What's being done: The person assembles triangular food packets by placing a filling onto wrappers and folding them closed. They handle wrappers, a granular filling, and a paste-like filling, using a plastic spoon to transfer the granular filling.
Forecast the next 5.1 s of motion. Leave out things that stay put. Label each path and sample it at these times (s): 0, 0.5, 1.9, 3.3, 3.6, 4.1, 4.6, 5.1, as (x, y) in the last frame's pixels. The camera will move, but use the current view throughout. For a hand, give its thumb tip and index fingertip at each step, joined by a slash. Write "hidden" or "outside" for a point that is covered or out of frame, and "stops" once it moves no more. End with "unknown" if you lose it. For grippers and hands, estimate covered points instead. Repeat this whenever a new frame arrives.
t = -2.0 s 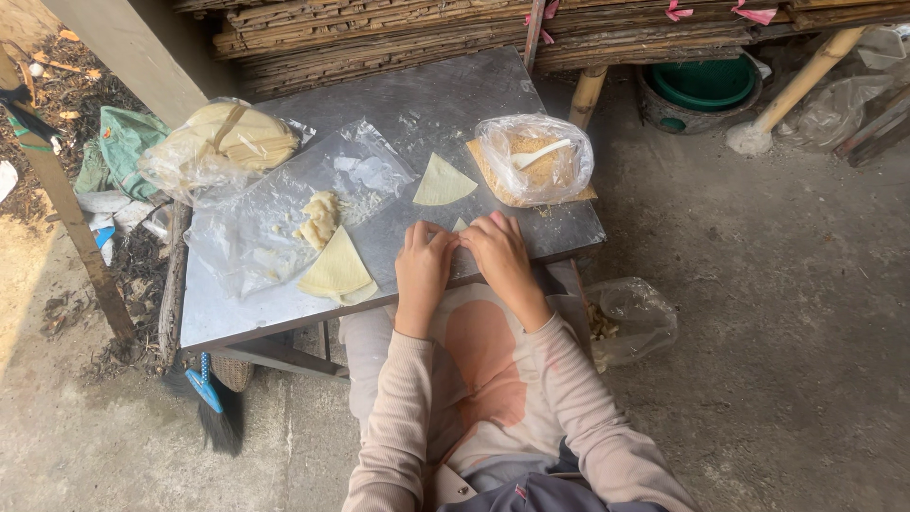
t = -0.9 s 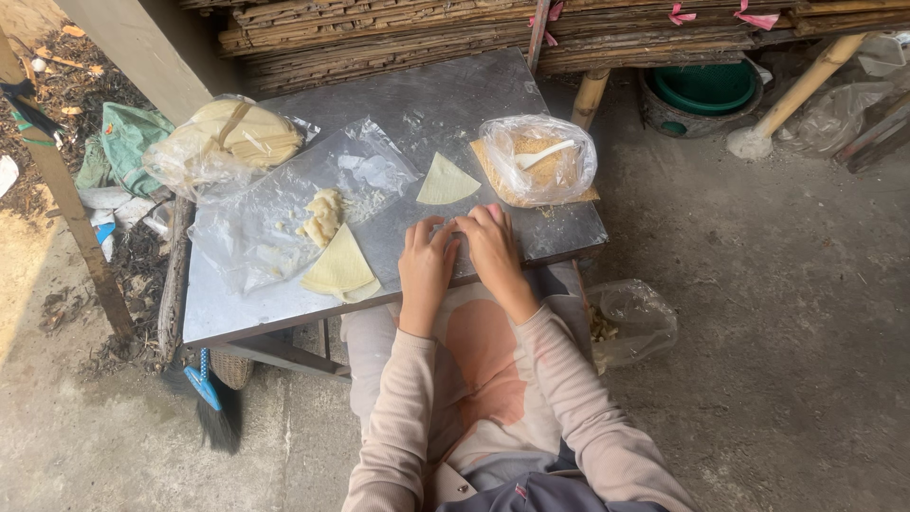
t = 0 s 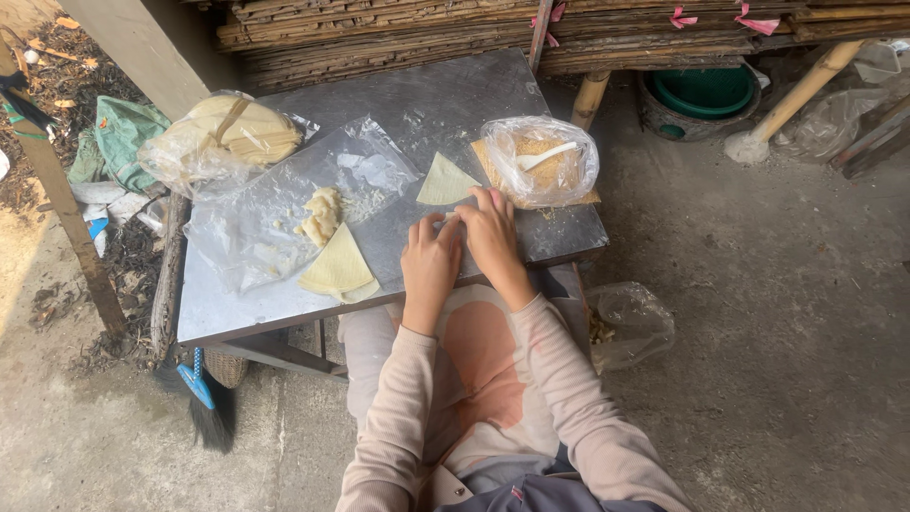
white plastic spoon: (545, 154) (545, 154) (533, 159) (551, 189) (487, 253) (489, 257) (561, 150) (541, 160)
triangular pastry wrapper: (448, 219) (549, 229) hidden hidden hidden hidden hidden hidden
triangular pastry wrapper: (445, 183) (445, 183) (469, 245) (471, 255) stops
left hand: (457, 242)/(455, 218) (449, 228)/(446, 203) (462, 275)/(459, 267) (462, 282)/(456, 278) (463, 282)/(456, 277) (459, 279)/(451, 273) (469, 279)/(462, 261) (472, 284)/(463, 263)
right hand: (465, 217)/(459, 208) (559, 236)/(563, 217) (548, 152)/(553, 149) (577, 185)/(571, 187) (516, 254)/(517, 251) (517, 257)/(516, 254) (582, 154)/(584, 153) (501, 287)/(498, 279)

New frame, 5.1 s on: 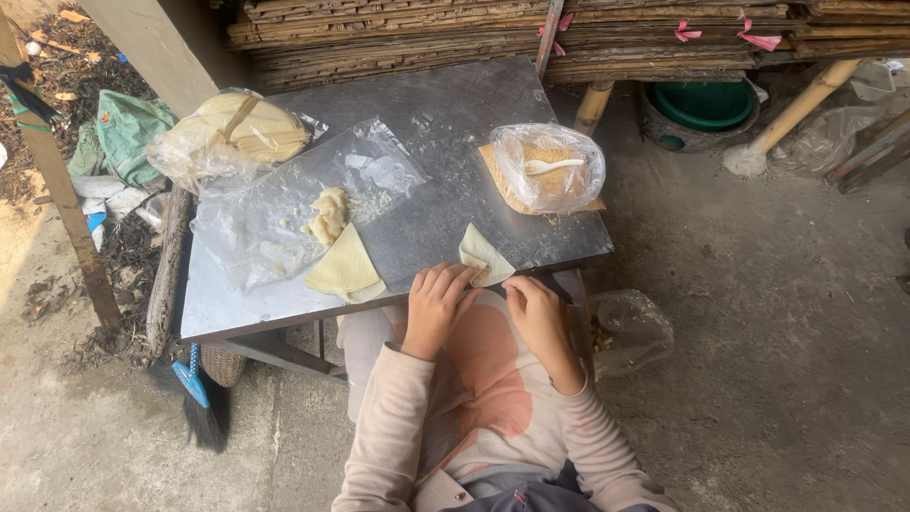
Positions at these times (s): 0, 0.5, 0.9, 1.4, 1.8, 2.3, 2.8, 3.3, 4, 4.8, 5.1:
triangular pastry wrapper: (483, 257) (477, 254) (477, 252) (477, 248) (478, 241) (478, 244) (475, 241) stops
left hand: (480, 287)/(472, 266) (474, 287)/(472, 273) (473, 285)/(469, 271) (472, 268)/(472, 262) (473, 252)/(470, 248) (473, 259)/(474, 255) (472, 260)/(475, 250) (470, 256)/(468, 249) (470, 248)/(469, 242) (468, 250)/(469, 229) (469, 249)/(468, 227)
right hand: (509, 291)/(506, 282) (484, 291)/(487, 268) (488, 284)/(484, 269) (488, 262)/(486, 260) (485, 249)/(493, 248) (488, 260)/(491, 255) (483, 245)/(485, 245) (482, 248)/(480, 243) (480, 247)/(480, 238) (478, 242)/(476, 228) (479, 236)/(474, 230)

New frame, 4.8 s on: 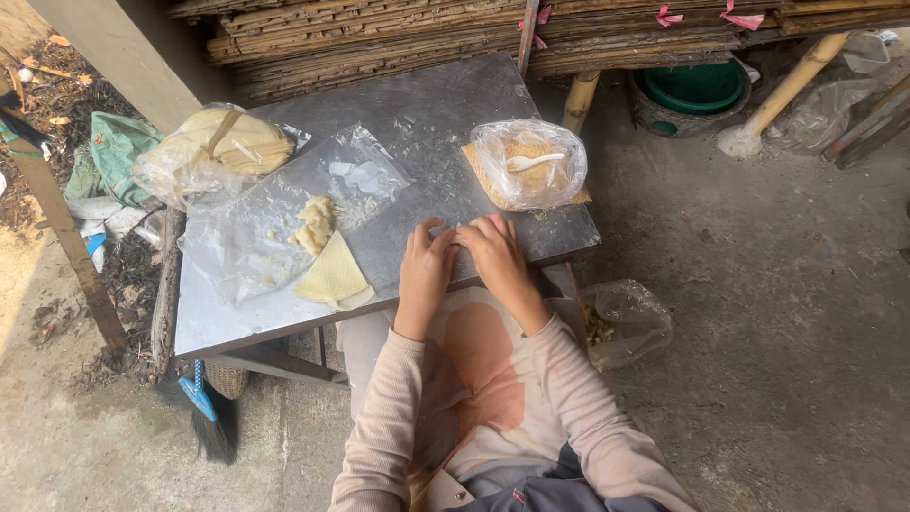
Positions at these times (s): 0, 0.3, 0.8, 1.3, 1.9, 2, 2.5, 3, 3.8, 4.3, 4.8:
triangular pastry wrapper: (455, 238) (455, 238) (452, 231) (451, 228) (454, 214) (453, 208) (468, 244) (472, 243) (560, 278) hidden hidden
triangular pastry wrapper: hidden hidden hidden hidden hidden hidden hidden hidden (335, 270) (339, 262) (391, 267)
left hand: (453, 252)/(453, 231) (455, 251)/(452, 228) (454, 250)/(448, 224) (454, 250)/(449, 222) (450, 241)/(447, 214) (448, 230)/(446, 206) (470, 252)/(468, 237) (464, 256)/(459, 244) (497, 299)/(490, 271) (352, 288)/(349, 280) (383, 272)/(382, 270)
right hand: (463, 243)/(459, 229) (463, 237)/(458, 231) (466, 230)/(455, 228) (468, 230)/(454, 217) (482, 231)/(463, 195) (494, 232)/(478, 193) (491, 254)/(468, 207) (505, 271)/(482, 247) (562, 285)/(573, 266) (604, 342)/(598, 327) (635, 283)/(642, 267)

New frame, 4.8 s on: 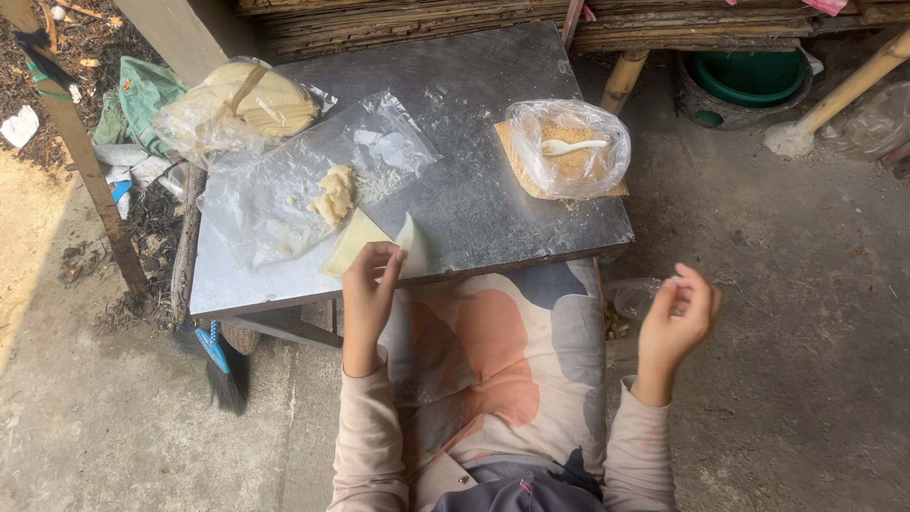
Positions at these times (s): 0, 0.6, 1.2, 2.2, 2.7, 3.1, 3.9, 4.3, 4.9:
triangular pastry wrapper: (409, 249) (453, 295) (441, 174) (451, 163) stops
triangular pastry wrapper: hidden hidden hidden (368, 241) (389, 235) (466, 177) (471, 188) (469, 192) (469, 197)
left hand: (401, 252)/(399, 250) (452, 297)/(446, 275) (373, 267)/(373, 263) (364, 277)/(365, 271) (372, 259)/(362, 243) (412, 223)/(411, 209) (441, 187)/(437, 190) (438, 192)/(438, 196) (448, 213)/(442, 198)
right hand: (666, 282)/(675, 267) (464, 280)/(451, 260) (474, 184)/(469, 182) (412, 241)/(405, 228) (406, 221)/(406, 217) (455, 199)/(453, 194) (490, 206)/(488, 202) (482, 219)/(485, 211) (493, 201)/(496, 197)

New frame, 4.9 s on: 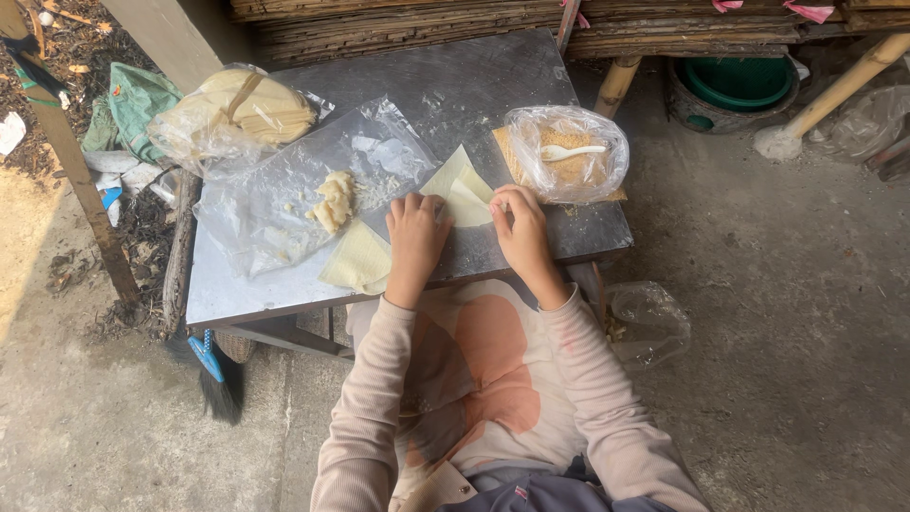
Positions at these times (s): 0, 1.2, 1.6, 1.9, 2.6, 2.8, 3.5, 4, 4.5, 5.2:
triangular pastry wrapper: (468, 203) (462, 209) (458, 215) stops
left hand: (447, 219)/(441, 204) (436, 204)/(430, 199) (429, 198)/(420, 189) (422, 196)/(421, 187) (421, 197)/(424, 193) (421, 197)/(422, 189) (421, 209)/(421, 199) stops
right hand: (493, 207)/(495, 203) (479, 231)/(480, 226) (467, 236)/(468, 230) (492, 207)/(490, 192) (491, 194)/(492, 191) (491, 200)/(492, 187) (494, 217)/(499, 215) (509, 222)/(494, 212) (515, 226)/(498, 212) (489, 240)/(489, 235)

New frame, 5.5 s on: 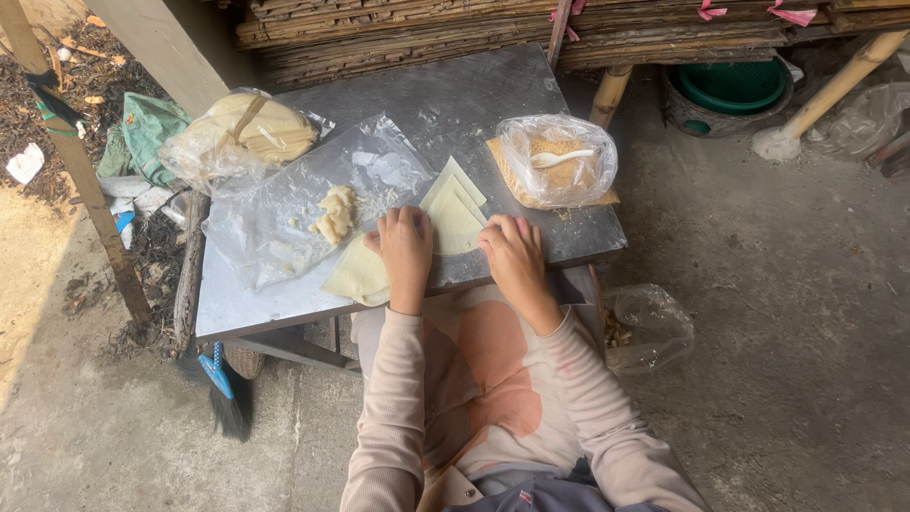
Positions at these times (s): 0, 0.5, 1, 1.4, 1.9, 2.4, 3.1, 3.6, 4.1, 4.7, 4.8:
triangular pastry wrapper: (357, 272) (357, 272) (365, 260) (365, 257) (439, 247) (453, 255) (441, 270) stops
left hand: (423, 218)/(420, 218) (423, 223)/(422, 219) (383, 292)/(373, 279) (360, 267)/(360, 263) (460, 284)/(454, 267) (443, 284)/(442, 277) (368, 291)/(365, 284) (370, 274)/(365, 271) (391, 253)/(386, 244) (359, 252)/(338, 233) (355, 249)/(322, 231)
right hand: (479, 243)/(481, 239) (466, 250)/(469, 245) (487, 243)/(473, 235) (470, 250)/(464, 237) (468, 266)/(467, 258) (485, 272)/(485, 266) (506, 270)/(496, 252) (506, 267)/(496, 251) (424, 225)/(392, 212) (368, 200)/(347, 200) (370, 201)/(349, 203)

